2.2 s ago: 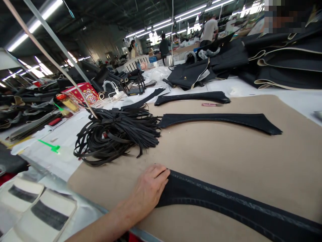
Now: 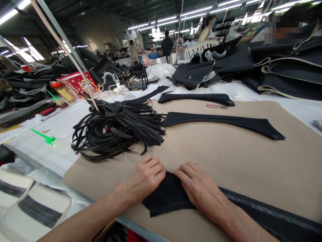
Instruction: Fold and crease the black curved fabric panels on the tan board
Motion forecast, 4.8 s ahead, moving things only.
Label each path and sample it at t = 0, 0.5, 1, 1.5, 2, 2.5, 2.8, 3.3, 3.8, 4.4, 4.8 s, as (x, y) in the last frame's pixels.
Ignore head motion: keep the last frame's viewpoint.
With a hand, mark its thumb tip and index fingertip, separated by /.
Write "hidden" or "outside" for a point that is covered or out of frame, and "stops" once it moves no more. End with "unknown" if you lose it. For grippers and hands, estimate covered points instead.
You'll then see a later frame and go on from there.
black curved fabric panel: (226, 200) (229, 201) (265, 217) (260, 215) (262, 215) (250, 208) (252, 208) (274, 218) (259, 210) (271, 217) (284, 223)
left hand: (165, 175)/(166, 174) (159, 174)/(169, 172) (167, 180)/(181, 176) (170, 184)/(188, 180) (193, 196)/(208, 185) (198, 198)/(215, 190) (208, 203)/(217, 193) (190, 192)/(192, 183) (235, 211)/(243, 201) (242, 213)/(250, 201) (281, 228)/(287, 215)
right hand: (181, 179)/(177, 182) (182, 184)/(175, 181) (203, 187)/(203, 190) (209, 196)/(202, 186) (216, 198)/(211, 192) (243, 202)/(245, 208) (246, 208)/(240, 205) (246, 208)/(238, 202) (249, 206)/(243, 202) (300, 227)/(284, 222) (307, 232)/(287, 222)

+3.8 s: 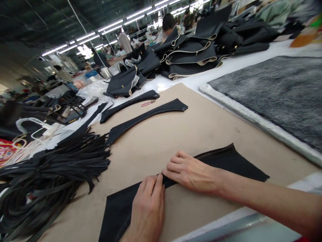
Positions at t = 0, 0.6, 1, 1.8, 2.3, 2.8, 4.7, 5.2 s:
black curved fabric panel: (176, 173) (183, 173) (189, 172) (191, 171) (189, 171) (193, 169) (177, 175) (172, 177)
left hand: (162, 187)/(166, 175) (166, 185)/(170, 171) (185, 178)/(188, 165) (188, 179)/(190, 163) (191, 176)/(193, 161) (200, 170)/(201, 159) (135, 202)/(132, 188) (109, 214)/(111, 207)
right hand: (170, 176)/(168, 175) (196, 167)/(190, 170) (198, 168)/(190, 169) (196, 169)/(195, 170) (210, 158)/(212, 160) (220, 162)/(207, 158) unknown

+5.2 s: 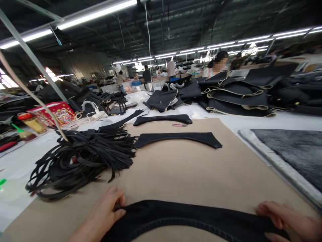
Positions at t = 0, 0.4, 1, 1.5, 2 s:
black curved fabric panel: (189, 214) (190, 182) (174, 135) (192, 139) (192, 139)
left hand: (119, 212)/(123, 207) (134, 178)/(132, 173) (146, 137)/(143, 129) unknown

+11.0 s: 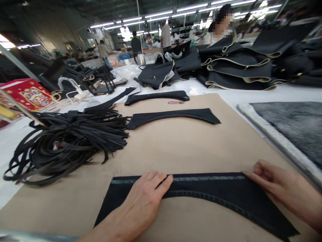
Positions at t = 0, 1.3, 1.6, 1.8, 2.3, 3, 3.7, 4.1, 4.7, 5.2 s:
black curved fabric panel: (194, 185) (171, 186) (171, 187) (175, 188) (171, 187) (172, 190) (183, 188) (185, 188) stops
left hand: (158, 189)/(172, 180) (113, 190)/(120, 182) (112, 179)/(118, 175) (111, 180)/(117, 178) (111, 181)/(117, 181) (101, 198)/(114, 189) (111, 200)/(128, 189) (120, 196)/(135, 186) (133, 197)/(149, 182) (145, 194)/(160, 183)

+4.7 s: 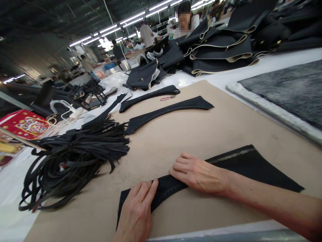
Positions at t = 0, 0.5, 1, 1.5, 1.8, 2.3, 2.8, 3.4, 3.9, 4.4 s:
black curved fabric panel: (194, 173) (193, 173) (193, 174) (195, 174) (198, 174) (196, 173) (200, 171) (208, 171) stops
left hand: (146, 196)/(158, 179) (156, 191)/(169, 177) (164, 191)/(179, 173) (177, 184)/(188, 171) (186, 184)/(198, 170) (188, 180)/(205, 164) (199, 177)/(212, 164) (209, 173)/(221, 163) (213, 171)/(230, 158) (214, 172)/(230, 158)
right hand: (175, 178)/(177, 179) (185, 178)/(182, 177) (195, 169)/(195, 171) (207, 172)/(197, 171) (208, 170)/(202, 170) (227, 166)/(216, 165) (238, 160)/(224, 159) (256, 161)/(234, 154) (259, 152)/(247, 152) (268, 156)/(245, 150)

